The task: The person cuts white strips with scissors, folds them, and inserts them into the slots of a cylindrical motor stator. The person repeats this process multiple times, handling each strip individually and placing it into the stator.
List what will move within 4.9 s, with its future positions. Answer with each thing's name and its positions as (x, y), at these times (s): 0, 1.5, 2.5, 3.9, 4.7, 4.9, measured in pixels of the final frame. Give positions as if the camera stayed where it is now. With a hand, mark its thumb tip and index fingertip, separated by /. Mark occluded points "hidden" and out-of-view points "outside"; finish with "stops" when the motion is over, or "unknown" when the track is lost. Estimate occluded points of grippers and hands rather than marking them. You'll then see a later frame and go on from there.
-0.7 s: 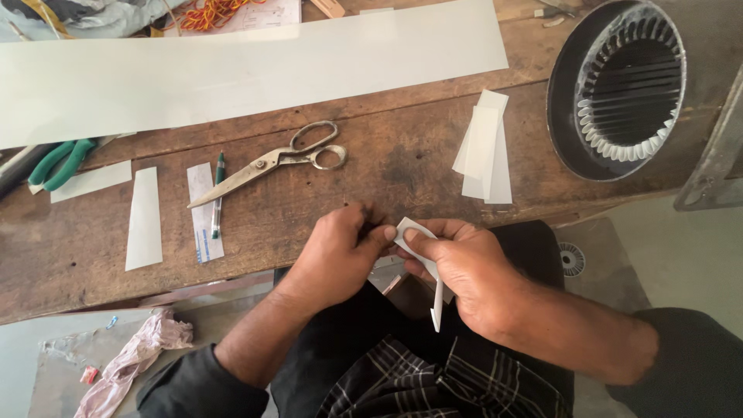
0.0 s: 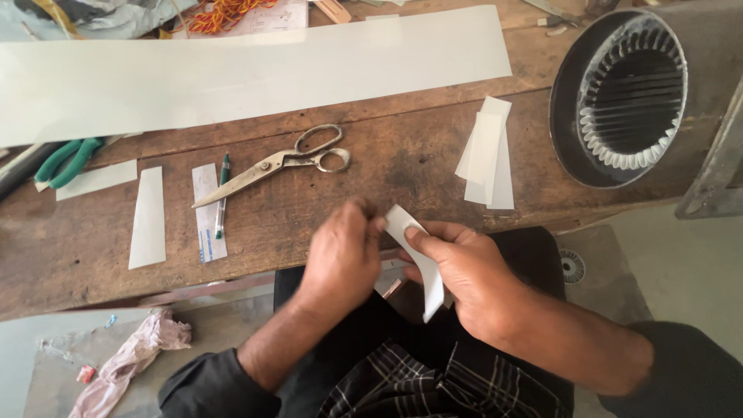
white insulation strip: (420, 255) (372, 258) (338, 241) (359, 268) (357, 248) (367, 239)
large metal scissors: (284, 160) (284, 160) (284, 160) (274, 145) (334, 210) (339, 212)
left hand: (377, 219)/(370, 215) (383, 211)/(373, 211) (539, 385)/(582, 358) (281, 163)/(269, 139) (372, 212)/(348, 207) (374, 214)/(350, 206)
right hand: (415, 234)/(408, 234) (417, 217)/(406, 227) (393, 213)/(389, 222) (411, 238)/(404, 249) (399, 221)/(389, 239) (401, 230)/(395, 243)

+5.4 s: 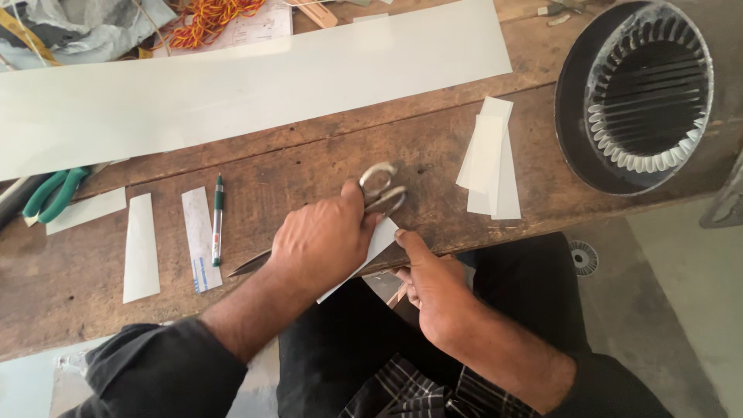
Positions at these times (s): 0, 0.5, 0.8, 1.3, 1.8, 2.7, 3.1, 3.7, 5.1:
white insulation strip: (365, 255) (381, 246) (364, 262) (361, 259) (392, 219) stops
large metal scissors: (337, 221) (342, 235) (340, 222) (332, 217) (319, 202) (291, 267) (277, 250) (272, 242) (295, 254)
left hand: (380, 217)/(352, 213) (381, 230)/(355, 220) (380, 218)/(350, 211) (380, 224)/(342, 198) (361, 191)/(341, 187) (322, 249)/(305, 237) (315, 229)/(293, 227) (310, 222)/(285, 209) (327, 242)/(305, 235)
right hand: (403, 238)/(398, 249) (404, 239)/(399, 258) (404, 238)/(399, 259) (407, 237)/(400, 251) (382, 234)/(376, 248) (350, 252)/(351, 253) (349, 250)/(352, 250) (349, 252)/(351, 254) (363, 242)/(358, 250)

